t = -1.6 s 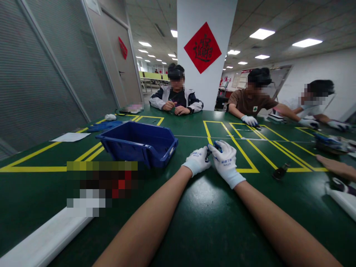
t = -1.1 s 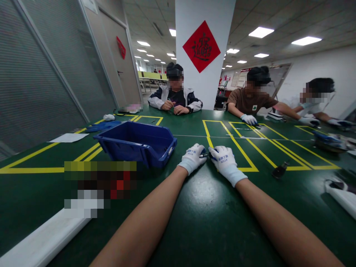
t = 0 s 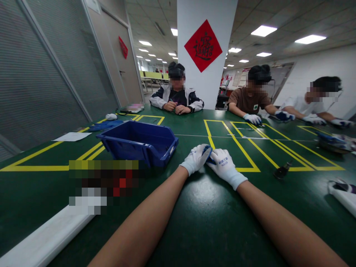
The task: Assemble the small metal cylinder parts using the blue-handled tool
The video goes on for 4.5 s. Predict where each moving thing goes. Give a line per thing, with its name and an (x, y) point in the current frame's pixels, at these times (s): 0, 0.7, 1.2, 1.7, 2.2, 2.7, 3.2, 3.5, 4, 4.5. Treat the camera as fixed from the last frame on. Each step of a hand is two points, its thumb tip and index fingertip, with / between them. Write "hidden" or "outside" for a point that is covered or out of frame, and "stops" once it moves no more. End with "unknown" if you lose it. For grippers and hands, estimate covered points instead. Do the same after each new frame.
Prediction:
small black part with metal cylinder: (208, 159) (204, 159) (207, 159) (208, 155) (210, 154) (210, 151) (210, 153) (214, 155) stops
left hand: (209, 149)/(210, 146) (202, 138)/(213, 145) (202, 142)/(205, 141) (207, 147)/(206, 151) (209, 148)/(208, 150) (208, 149)/(207, 149) (211, 159)/(208, 152) (215, 164)/(211, 159) (213, 164)/(210, 155) (212, 165)/(208, 151)
right hand: (208, 162)/(209, 155) (205, 167)/(205, 157) (206, 163)/(206, 154) (209, 159)/(211, 148) (212, 154)/(210, 149) (215, 152)/(213, 145) (217, 150)/(215, 151) (214, 151)/(215, 150) (210, 154)/(213, 152) (210, 156)/(213, 151)

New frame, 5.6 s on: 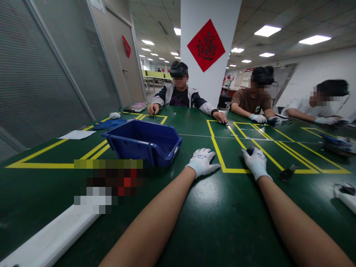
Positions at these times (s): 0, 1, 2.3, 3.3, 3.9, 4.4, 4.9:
small black part with metal cylinder: (250, 151) (207, 133) (207, 127) (207, 129) (205, 131) stops
left hand: (221, 166)/(217, 154) (207, 142)/(201, 140) (204, 130)/(203, 129) (199, 126)/(198, 125) (199, 129)/(199, 132) (201, 142)/(201, 145) (206, 155)/(202, 160)
right hand: (243, 149)/(251, 150) (206, 137)/(206, 134) (205, 125)/(207, 125) (203, 128)/(206, 128) (203, 134)/(208, 132) (221, 140)/(221, 139) (279, 162)/(292, 161)

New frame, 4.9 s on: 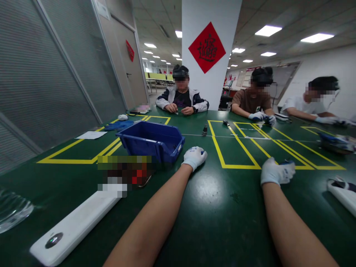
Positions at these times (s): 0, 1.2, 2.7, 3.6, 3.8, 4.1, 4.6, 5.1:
left hand: (207, 152)/(203, 156) (219, 161)/(212, 158) stops
right hand: (273, 157)/(286, 156) (221, 145)/(223, 139) (284, 157)/(292, 159) (287, 155)/(295, 155) (285, 155)/(288, 156) (283, 155)/(288, 152) (279, 156)/(286, 152) (282, 155)/(288, 152)

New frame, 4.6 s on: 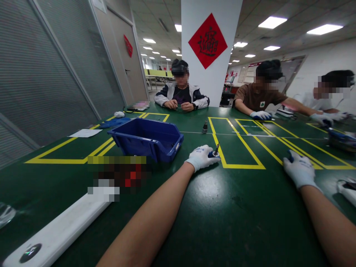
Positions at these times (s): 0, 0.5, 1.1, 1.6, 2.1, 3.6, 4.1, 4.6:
left hand: (221, 159)/(212, 157) (221, 159)/(212, 156) (221, 159)/(212, 157) (221, 159)/(212, 157) (221, 159)/(212, 157) (220, 159)/(212, 156) (213, 145)/(211, 141) (222, 155)/(221, 142)

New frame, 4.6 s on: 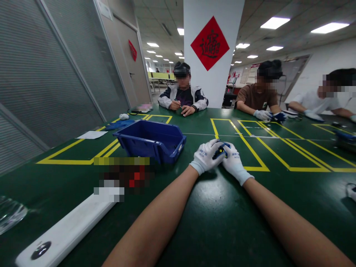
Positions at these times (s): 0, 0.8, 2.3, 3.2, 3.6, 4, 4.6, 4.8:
left hand: (224, 156)/(223, 143) (223, 154)/(223, 146) (216, 145)/(212, 142) (216, 148)/(211, 148) (216, 149)/(211, 149) (217, 148)/(210, 150) (217, 148)/(211, 152) (217, 149)/(211, 153)

